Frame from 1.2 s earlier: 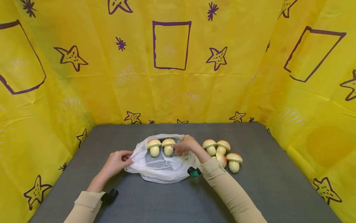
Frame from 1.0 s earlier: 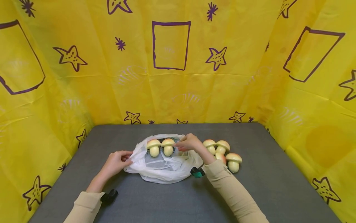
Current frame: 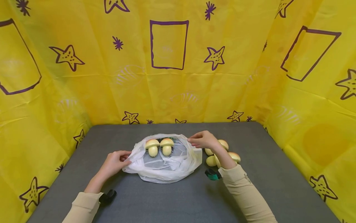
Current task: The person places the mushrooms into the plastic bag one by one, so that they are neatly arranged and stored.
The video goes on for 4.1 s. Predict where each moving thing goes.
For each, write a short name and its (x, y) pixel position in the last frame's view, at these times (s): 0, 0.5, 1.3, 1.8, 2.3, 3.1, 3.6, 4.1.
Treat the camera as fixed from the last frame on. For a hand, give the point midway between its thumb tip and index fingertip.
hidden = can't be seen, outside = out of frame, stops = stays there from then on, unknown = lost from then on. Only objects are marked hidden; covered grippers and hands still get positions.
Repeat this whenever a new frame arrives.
right hand: (187, 141) (197, 141) (213, 142) (222, 145) (230, 149) (240, 159) (240, 166) (236, 166)

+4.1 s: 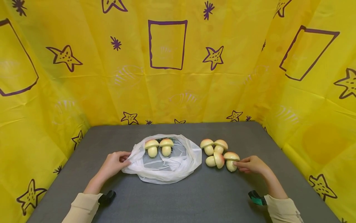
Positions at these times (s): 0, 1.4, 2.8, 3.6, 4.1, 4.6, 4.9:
cream toy mushroom with orange-tinted cap: (231, 161) (232, 160) (234, 151) (227, 146) (221, 143) (215, 142) (211, 141)
right hand: (236, 166) (234, 165) (236, 157) (228, 151) (222, 147) (216, 145) (212, 145)

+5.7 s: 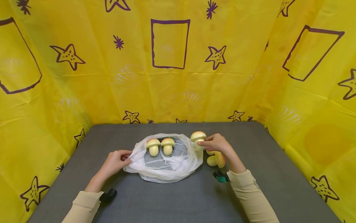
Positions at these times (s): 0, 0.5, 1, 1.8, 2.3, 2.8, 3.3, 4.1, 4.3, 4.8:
cream toy mushroom with orange-tinted cap: (199, 140) (192, 140) (186, 142) (182, 143) (182, 144) stops
right hand: (199, 145) (192, 145) (186, 147) (182, 148) (182, 149) (181, 150) (180, 151) (181, 153) (182, 153) (184, 150)

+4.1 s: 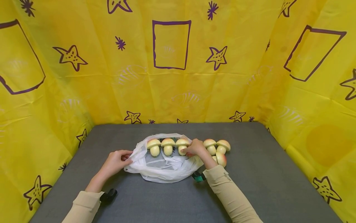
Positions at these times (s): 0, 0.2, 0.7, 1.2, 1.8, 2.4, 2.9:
right hand: (182, 154) (183, 153) (185, 150) (191, 147) (201, 147) (214, 145) (221, 147)

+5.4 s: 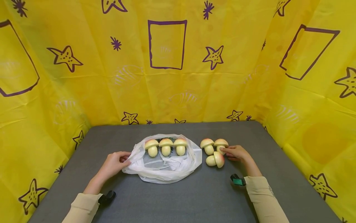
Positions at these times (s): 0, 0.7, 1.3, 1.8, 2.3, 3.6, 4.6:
cream toy mushroom with orange-tinted cap: (221, 147) (222, 146) (224, 145) (225, 143) (226, 141) (214, 141) (199, 142)
right hand: (223, 151) (224, 150) (225, 148) (226, 146) (226, 145) (215, 144) (199, 146)

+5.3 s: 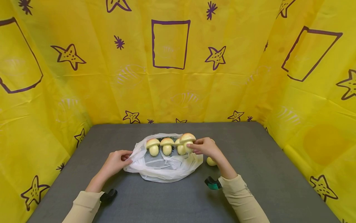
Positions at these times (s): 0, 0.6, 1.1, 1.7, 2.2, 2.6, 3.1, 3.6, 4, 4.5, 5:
cream toy mushroom with orange-tinted cap: (187, 142) (178, 145) (168, 147) (162, 152) (158, 155) (156, 158) (155, 160) stops
right hand: (188, 147) (177, 149) (168, 153) (161, 156) (158, 161) (156, 164) (154, 167) (155, 168) (155, 169) (159, 164) (172, 160)

